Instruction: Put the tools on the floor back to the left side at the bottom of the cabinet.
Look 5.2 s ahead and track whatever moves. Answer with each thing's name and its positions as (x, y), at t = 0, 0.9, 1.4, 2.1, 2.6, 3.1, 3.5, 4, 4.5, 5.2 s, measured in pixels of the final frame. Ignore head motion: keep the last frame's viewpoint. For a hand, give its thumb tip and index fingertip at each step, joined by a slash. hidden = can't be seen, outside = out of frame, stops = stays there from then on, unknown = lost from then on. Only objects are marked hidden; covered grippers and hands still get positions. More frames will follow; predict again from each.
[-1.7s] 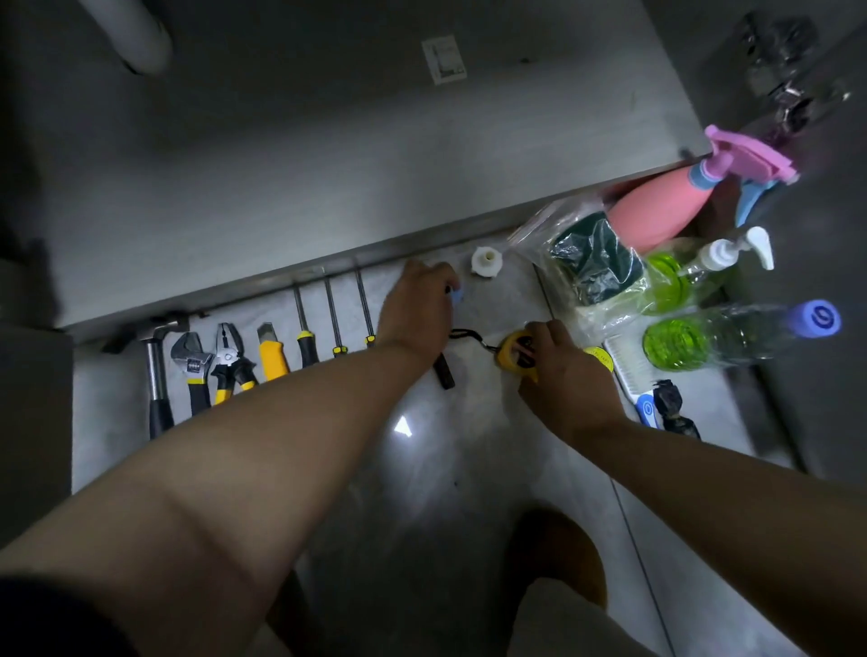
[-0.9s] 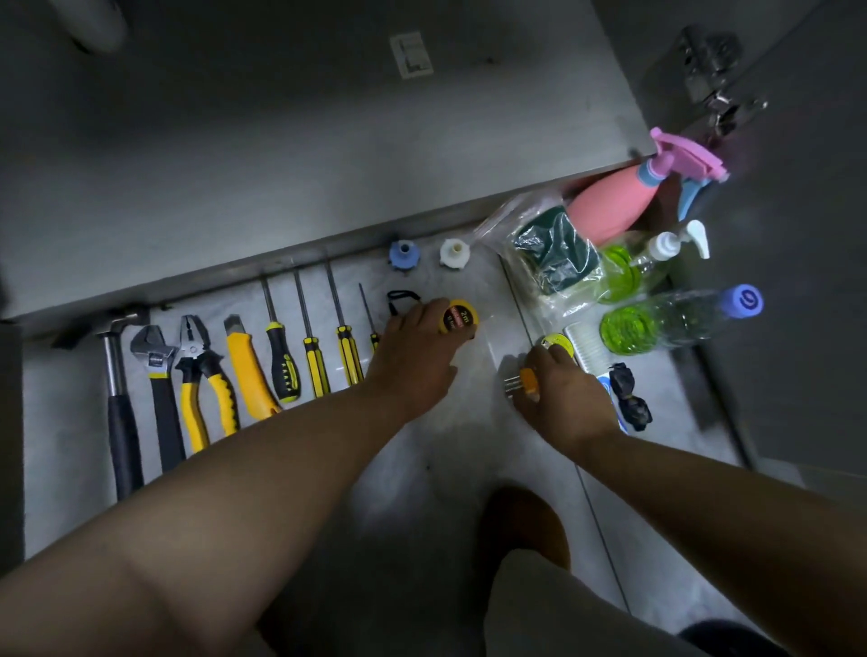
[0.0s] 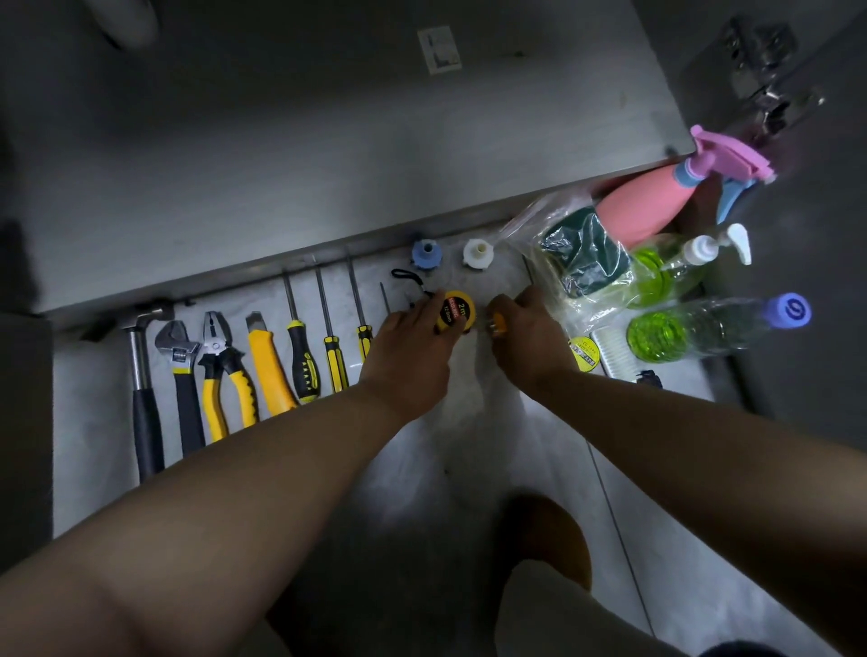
claw hammer with black grip: (144, 393) (144, 393) (144, 393) (137, 379) (155, 418) (268, 387) (267, 378) (258, 384) (271, 333) hidden
adjustable wrench: (186, 390) (186, 390) (186, 390) (186, 390) (186, 390) (186, 390) (185, 396) (176, 405) (142, 321) hidden
hex key set in orange holder: (497, 322) (495, 304) stops
left hand: (442, 363)/(463, 308) (451, 366)/(467, 308) (317, 356)/(333, 332) (164, 431)/(133, 424) (187, 451)/(194, 448) (197, 433)/(212, 437) (196, 421)/(178, 416) (193, 431)/(196, 428) (174, 373)/(208, 376) unknown
right hand: (501, 333)/(498, 314) (513, 354)/(497, 298) (462, 351)/(451, 328) (274, 403)/(264, 401) (238, 441)/(253, 457) (262, 373)/(277, 397) (258, 367)/(273, 387) (252, 376)/(254, 391) (260, 307)/(280, 324) unknown

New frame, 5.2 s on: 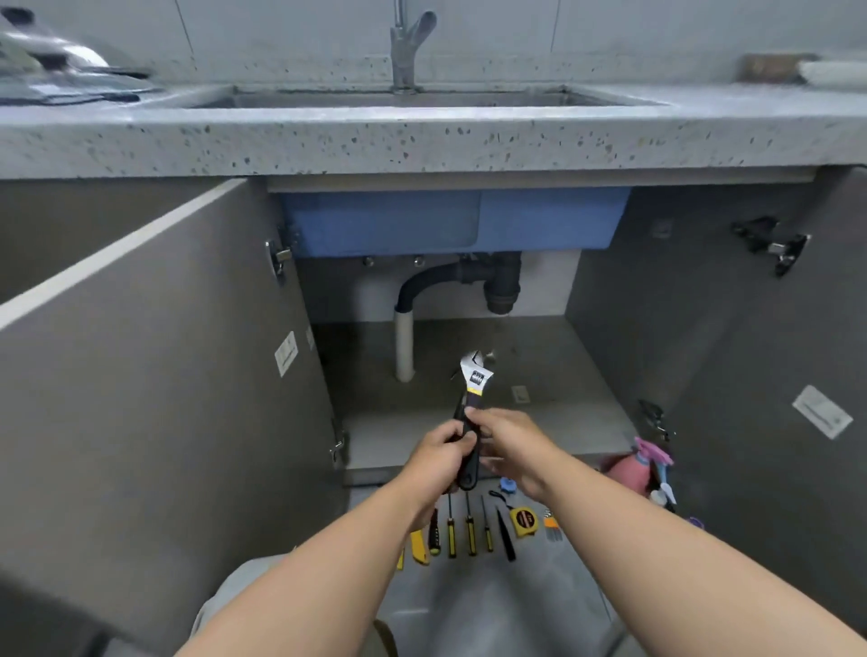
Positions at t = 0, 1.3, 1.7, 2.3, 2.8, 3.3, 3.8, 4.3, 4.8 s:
adjustable wrench: (471, 417) (437, 437) (430, 439) (435, 444) (432, 446) (429, 430) (389, 418) (377, 408) (376, 411)
left hand: (474, 432)/(486, 442) (372, 433)/(367, 428) (370, 442)/(369, 416) (358, 432)/(359, 416) (358, 424)/(352, 411) (415, 418)/(415, 425) (394, 426)/(394, 423) (383, 435)/(381, 407) (370, 438)/(382, 424)
right hand: (467, 413)/(465, 424) (438, 445)/(431, 440) (432, 447)/(425, 441) (435, 452)/(429, 444) (432, 455)/(425, 447) (429, 440)/(422, 427) (438, 446)/(439, 420) (448, 473)/(443, 441) (448, 487)/(443, 444)

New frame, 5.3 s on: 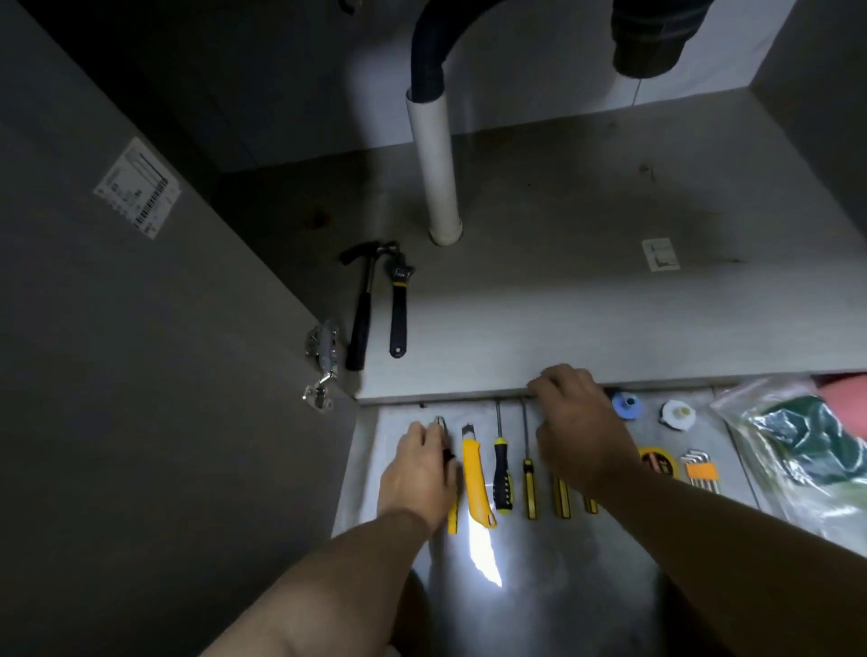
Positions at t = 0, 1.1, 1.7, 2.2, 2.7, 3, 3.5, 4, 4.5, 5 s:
yellow-handled pliers: (446, 461) (433, 457) (424, 317) (424, 315) (429, 301) (428, 301) (428, 301) (429, 297) (421, 301) (417, 301)
yellow utility knife: (475, 478) (475, 443) (506, 331) (493, 331) (471, 312) (469, 314) (467, 314) (466, 313) (462, 312) (454, 312)
left hand: (452, 453)/(442, 438) (443, 482)/(420, 452) (439, 326)/(419, 326) (441, 364)/(442, 324) (433, 349)/(445, 308) (399, 348)/(409, 317) (385, 338)/(386, 339) (441, 340)/(437, 292) (430, 345)/(439, 308) (421, 346)/(433, 309)
right hand: (551, 429)/(531, 385) (472, 493)/(463, 455) (495, 374)/(490, 333) (502, 366)/(489, 324) (484, 345)/(475, 300) (485, 350)/(474, 307) (488, 351)/(475, 310) (492, 353)/(477, 309) (479, 350)/(475, 311) (474, 348)/(466, 312)

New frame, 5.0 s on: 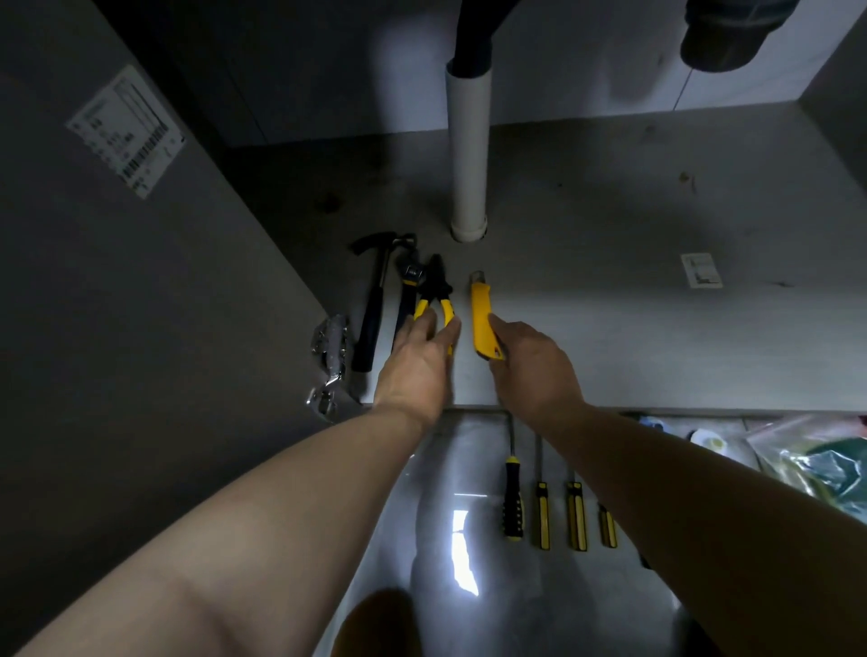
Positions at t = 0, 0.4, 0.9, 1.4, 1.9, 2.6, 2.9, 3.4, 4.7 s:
screwdriver with black, yellow-dotted grip: (512, 480) (512, 480) (516, 475) (507, 494) (537, 459) (524, 307) (526, 312) (516, 307) (509, 303)
slim yellow-black striped screwdriver: (542, 486) (542, 486) (542, 486) (547, 500) (598, 470) (567, 321) (557, 317) (543, 308) (540, 304)
left hand: (438, 351)/(454, 312) (429, 367)/(458, 318) (516, 509)/(526, 477) (508, 559)/(516, 519) (540, 542)/(554, 493) (542, 355)/(540, 318) (542, 359)/(543, 303) (531, 352)/(528, 309) (581, 573)/(584, 486)
right hand: (497, 358)/(490, 317) (538, 396)/(540, 346) (565, 536)/(556, 509) (543, 548)/(532, 528) (614, 569)/(593, 528) (576, 372)/(561, 353) (570, 371)/(556, 330) (555, 352)/(548, 323) (609, 548)/(607, 502)

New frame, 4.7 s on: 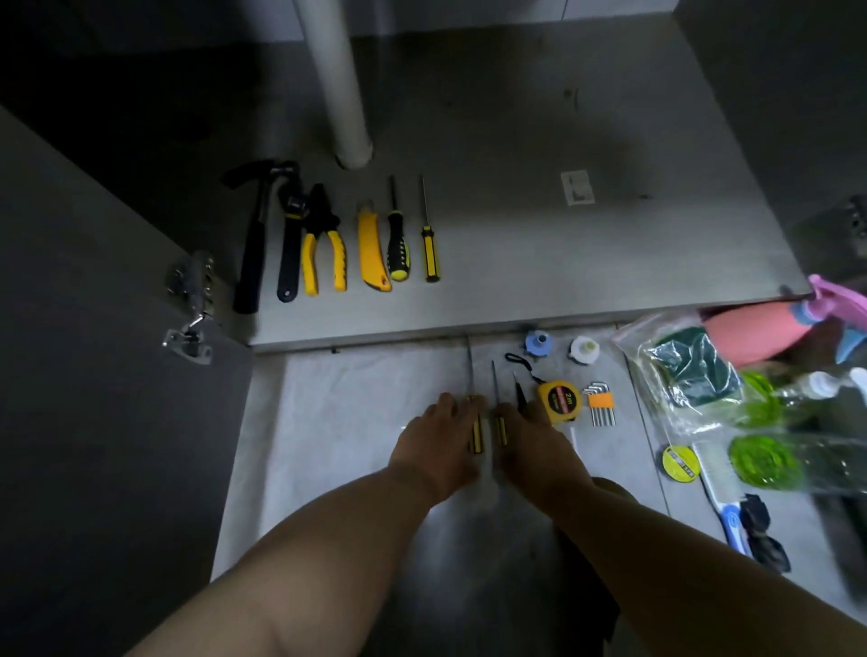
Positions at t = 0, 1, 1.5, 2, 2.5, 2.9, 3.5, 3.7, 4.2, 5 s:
large yellow-black striped screwdriver: (474, 409) (484, 388) (485, 347) (476, 362) (446, 419) (451, 282) (462, 227) stops
small yellow-black striped screwdriver: (500, 412) (523, 381) (562, 393) (536, 411) (479, 386) (536, 263) (537, 285) (532, 283) (519, 276) (483, 239)
left hand: (476, 471)/(478, 398) (465, 431)/(473, 404) (471, 428)/(485, 372) (436, 389)/(456, 366) (426, 472)/(431, 455) (460, 323)/(444, 320) (479, 263)/(450, 261) (462, 278)/(466, 234) (433, 279)/(459, 240) (428, 361)/(437, 285)
right hand: (499, 446)/(498, 409) (527, 426)/(513, 375) (554, 438)/(553, 396) (523, 449)/(520, 406) (487, 399)/(468, 368) (531, 284)/(530, 274) (529, 292)/(533, 286) (525, 299)/(527, 287) (514, 303)/(519, 290) (480, 256)/(498, 254)

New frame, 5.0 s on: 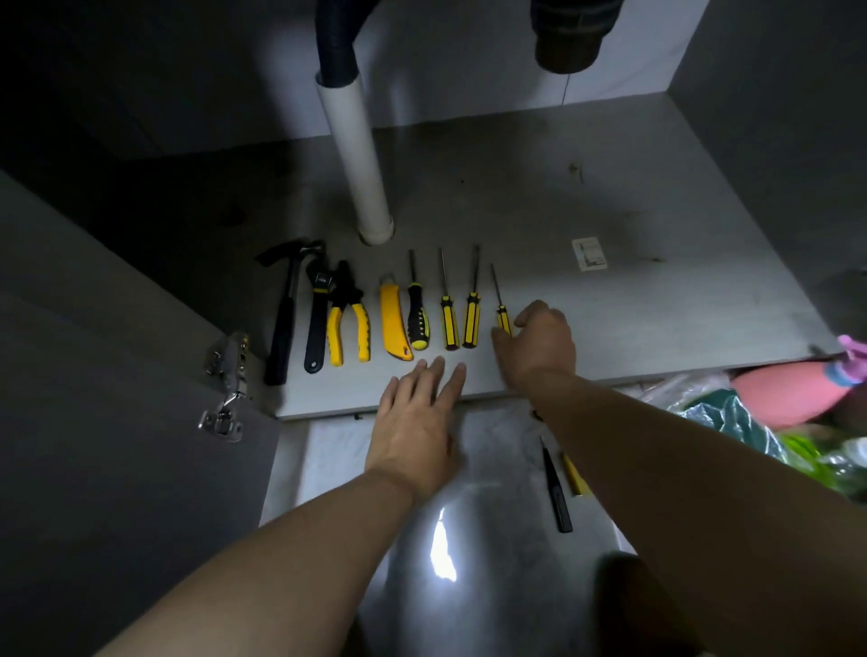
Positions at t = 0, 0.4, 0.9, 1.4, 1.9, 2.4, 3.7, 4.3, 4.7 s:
small yellow-black striped screwdriver: (501, 309) (496, 292) (496, 292) (498, 306) (494, 305) (504, 298) stops
black tweezers: (557, 490) (557, 490) (557, 490) (557, 490) (557, 490) (557, 490) (502, 408) (523, 294) (532, 298)
yellow tape measure: (574, 475) (574, 475) (574, 475) (574, 475) (574, 475) (574, 475) (578, 400) (620, 337) (611, 344)
left hand: (452, 431)/(458, 355) (454, 446)/(459, 356) (456, 449)/(459, 358) (457, 451)/(458, 358) (456, 454)/(458, 359) (493, 481)/(501, 422) (506, 433)/(502, 406) (543, 328)/(540, 323) (521, 334)/(539, 307)
right hand: (499, 324)/(517, 322) (468, 337)/(467, 301) (474, 342)/(467, 297) (500, 331)/(507, 300) (503, 331)/(505, 296) (615, 463)/(601, 440) (579, 407)/(572, 393) (603, 349)/(628, 323) (594, 362)/(620, 325)

